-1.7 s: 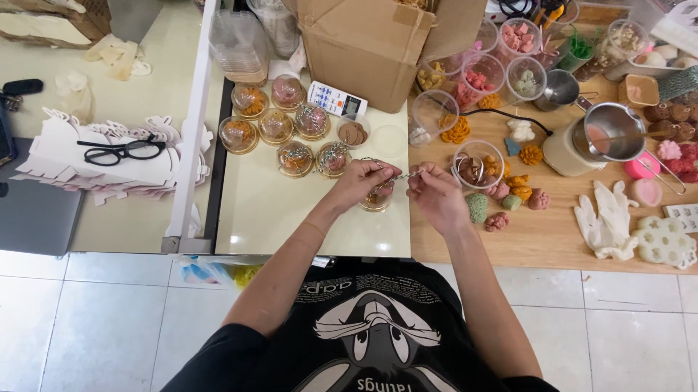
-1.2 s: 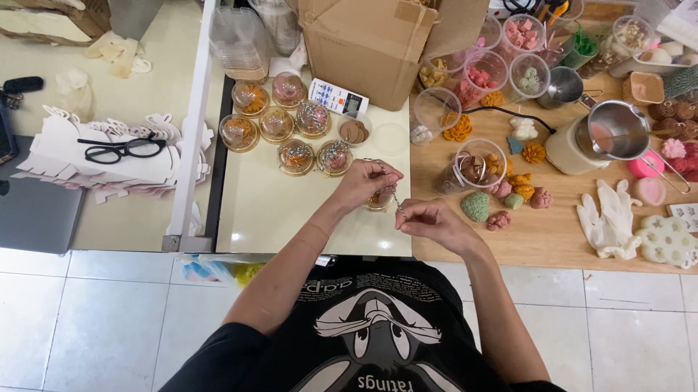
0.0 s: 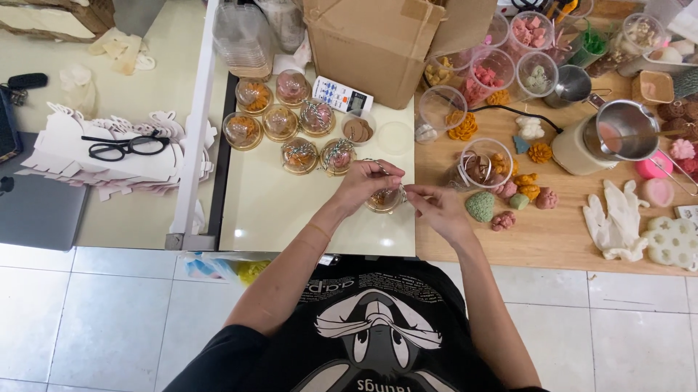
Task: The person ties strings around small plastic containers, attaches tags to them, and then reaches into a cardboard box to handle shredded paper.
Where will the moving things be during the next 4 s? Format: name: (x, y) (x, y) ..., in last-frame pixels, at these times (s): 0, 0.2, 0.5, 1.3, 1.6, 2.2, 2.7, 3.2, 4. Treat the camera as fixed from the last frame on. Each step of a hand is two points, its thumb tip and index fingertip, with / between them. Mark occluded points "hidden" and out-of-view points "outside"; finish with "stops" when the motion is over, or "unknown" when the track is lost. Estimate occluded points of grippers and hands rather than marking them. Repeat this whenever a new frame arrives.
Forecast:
black-and-white striped string: (397, 189) (400, 193) (390, 189) (387, 183) (387, 183) (381, 185) (386, 191) (382, 192) (384, 187)
left hand: (397, 182)/(401, 175) (399, 185)/(401, 178) (400, 187)/(402, 182) (383, 182)/(386, 178) (382, 180)/(381, 176) (364, 185)/(366, 182) (379, 185)/(381, 183) (369, 200)/(380, 181) (349, 169)/(362, 178)
right hand: (409, 197)/(405, 188) (414, 191)/(414, 180) (400, 195)/(397, 187) (393, 185)/(398, 181) (399, 183)/(405, 183) (401, 184)/(408, 179) (379, 207)/(390, 180) (379, 208)/(388, 179) (418, 176)/(417, 187)

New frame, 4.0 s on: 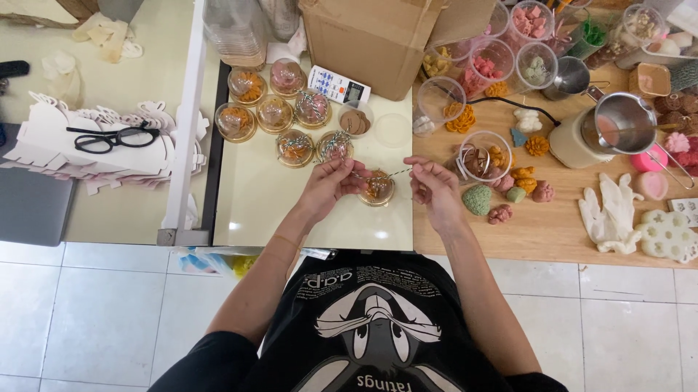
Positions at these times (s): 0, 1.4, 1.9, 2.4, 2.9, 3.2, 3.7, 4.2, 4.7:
left hand: (347, 161)/(361, 170) (363, 184)/(361, 181) (357, 181)/(368, 189) (374, 189)/(373, 192) (373, 183)/(377, 181) (376, 181)/(380, 179) (379, 187)/(381, 182) (384, 182)/(377, 183) (380, 183)/(374, 181)
right hand: (418, 168)/(416, 179) (378, 182)/(396, 187) (379, 184)/(397, 188) (378, 184)/(396, 189) (398, 188)/(403, 174) (394, 188)/(394, 182) (382, 173)/(378, 168) (390, 183)/(391, 179) (388, 190)/(388, 175)

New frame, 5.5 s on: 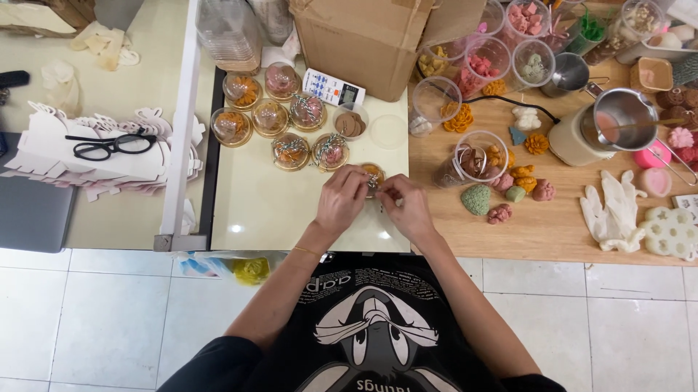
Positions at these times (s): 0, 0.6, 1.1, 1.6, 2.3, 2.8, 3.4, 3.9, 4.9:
clear dome container with gold base: (371, 181) (371, 181) (371, 181) (371, 181) (371, 181) (227, 178) (243, 158) stops
black-and-white striped string: (373, 185) (372, 176) (373, 176) (378, 178) (382, 187) (230, 177) (242, 156) stops
left hand: (364, 182)/(364, 179) (364, 176)/(367, 171) (368, 177)/(365, 173) (368, 178)/(368, 175) (385, 209)/(371, 161) (242, 190)/(219, 155) (256, 191)/(226, 164) (409, 223)/(444, 195) (514, 65)/outside
right hand: (379, 194)/(380, 185) (380, 177)/(380, 171) (381, 177)/(379, 173) (384, 169)/(386, 169) (426, 203)/(422, 199) (405, 213)/(403, 220) (462, 187)/(458, 215) (434, 148)/(433, 151) (437, 122)/(435, 121)

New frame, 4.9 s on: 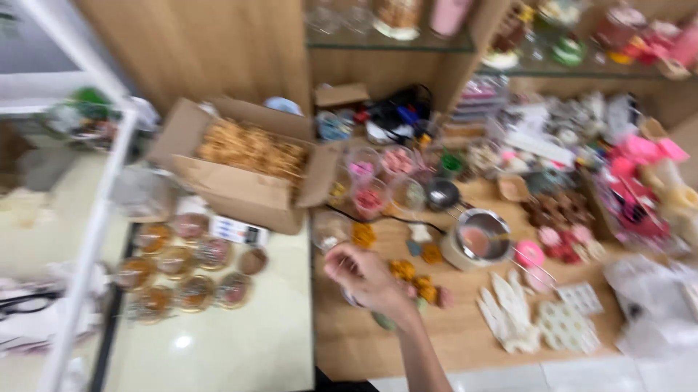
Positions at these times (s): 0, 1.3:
left hand: (313, 272)/(310, 241) (263, 187)/(260, 171)
right hand: (328, 267)/(330, 263) (325, 229)/(312, 202)

